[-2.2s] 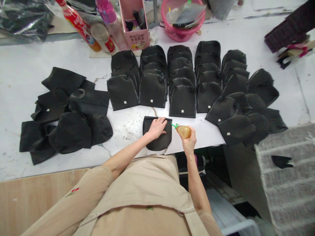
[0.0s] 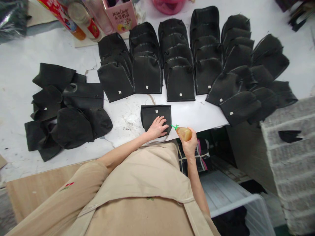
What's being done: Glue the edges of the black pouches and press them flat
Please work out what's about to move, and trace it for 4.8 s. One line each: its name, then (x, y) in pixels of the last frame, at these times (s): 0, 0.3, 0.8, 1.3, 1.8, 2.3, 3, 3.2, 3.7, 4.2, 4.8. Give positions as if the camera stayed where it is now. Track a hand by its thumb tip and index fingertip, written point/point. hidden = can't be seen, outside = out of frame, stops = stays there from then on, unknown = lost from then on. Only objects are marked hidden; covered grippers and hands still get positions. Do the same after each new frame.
glue bottle with green nozzle: (184, 134) (184, 135) (184, 139) (183, 142) (183, 143) (183, 144) (183, 143) (184, 142) (188, 135) (191, 126) (192, 120)
right hand: (179, 134)/(187, 128) (179, 135)/(187, 130) (179, 139)/(187, 134) (178, 142)/(186, 137) (178, 143)/(186, 138) (178, 144)/(187, 139) (179, 143)/(187, 138) (180, 143)/(188, 137) (184, 137)/(190, 130) (190, 128)/(191, 121) (190, 123)/(192, 114)

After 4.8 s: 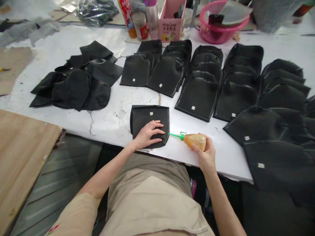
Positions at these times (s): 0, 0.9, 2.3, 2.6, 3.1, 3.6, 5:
glue bottle with green nozzle: (195, 142) (193, 149) (185, 159) (185, 159) (185, 159) (182, 159) (182, 159)
left hand: (161, 139)/(163, 134) (162, 139)/(163, 133) (162, 134)/(164, 128) (163, 135)/(164, 129) (162, 134)/(164, 129) (164, 131)/(165, 126) (160, 133)/(160, 124)
right hand: (191, 144)/(199, 135) (190, 152)/(197, 141) (180, 160)/(191, 153) (180, 161)/(191, 154) (179, 161)/(192, 153) (177, 161)/(188, 152) (177, 160)/(189, 151)

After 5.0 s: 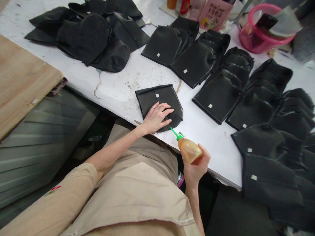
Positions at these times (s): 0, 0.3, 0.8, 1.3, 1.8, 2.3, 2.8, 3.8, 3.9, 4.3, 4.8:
glue bottle with green nozzle: (190, 150) (186, 150) (186, 150) (181, 151) (182, 148) (191, 149) (196, 147) (194, 152) (192, 152) (188, 151) (188, 155)
left hand: (170, 120)/(173, 112) (171, 119)/(174, 111) (163, 126)/(168, 115) unknown
right hand: (182, 150)/(199, 145) (180, 150)/(196, 145) (180, 151)/(195, 145) (176, 152)/(190, 145) (175, 149)/(189, 142) (183, 150)/(200, 145) (189, 147)/(204, 143) (187, 152)/(205, 147) (184, 152)/(203, 146) (185, 152)/(198, 147) (185, 155)/(198, 151)

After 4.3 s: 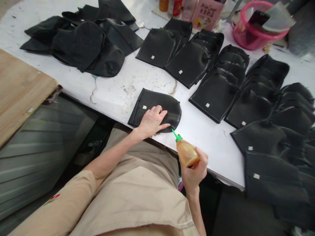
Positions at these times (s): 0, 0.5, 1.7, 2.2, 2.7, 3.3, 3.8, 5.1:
glue bottle with green nozzle: (187, 153) (187, 156) (189, 153) (185, 154) (182, 153) (177, 153) (168, 151) (155, 146)
left hand: (168, 124)/(165, 112) (167, 128)/(166, 113) (166, 129)/(167, 115) (165, 127)/(167, 115) (162, 123)/(165, 115) (139, 116)/(137, 107) (137, 117)/(138, 108) (136, 116)/(139, 108)
right hand: (184, 154)/(196, 148) (184, 157)/(196, 152) (183, 153)/(198, 149) (180, 154)/(195, 149) (176, 153)/(191, 147) (172, 153)/(186, 145) (164, 152)/(176, 143) (153, 148)/(159, 137)

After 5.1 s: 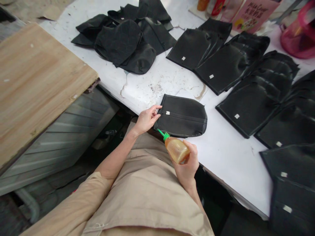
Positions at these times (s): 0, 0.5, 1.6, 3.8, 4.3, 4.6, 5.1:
glue bottle with green nozzle: (177, 149) (186, 152) (271, 163) hidden hidden hidden (223, 122)
black pouch with white sticker: (181, 116) (178, 118) (182, 121) (216, 80) stops
black pouch with white sticker: (141, 59) (141, 59) (141, 59) (141, 59) (138, 55) (151, 86) (163, 108)
left hand: (159, 115)/(162, 108) (162, 114)/(160, 110) (175, 113)/(178, 103) (171, 62)/(168, 58) (138, 47)/(138, 46) (149, 101)/(151, 99) (158, 124)/(162, 121)
right hand: (173, 151)/(183, 142) (184, 154)/(194, 145) (281, 165)/(268, 155) unknown

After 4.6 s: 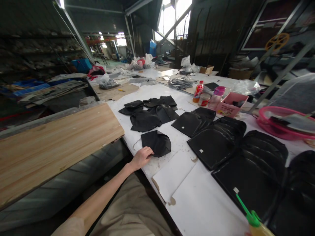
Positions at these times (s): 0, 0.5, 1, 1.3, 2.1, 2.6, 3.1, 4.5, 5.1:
glue bottle with green nozzle: hidden (217, 194) (213, 186) (214, 186) (210, 184) (212, 186) (217, 188) (201, 170) (200, 167)
black pouch with white sticker: (157, 143) (163, 164) (163, 165) (163, 165) (158, 155) (158, 153) (156, 177) (168, 178) (168, 178)
left hand: (152, 157)/(153, 156) (155, 181)/(159, 180) (153, 184)/(158, 182) (153, 163)/(154, 164) (157, 147)/(157, 141) (156, 137)/(157, 139) (166, 141)/(163, 142) (182, 183)/(181, 161) (182, 182)/(181, 160)

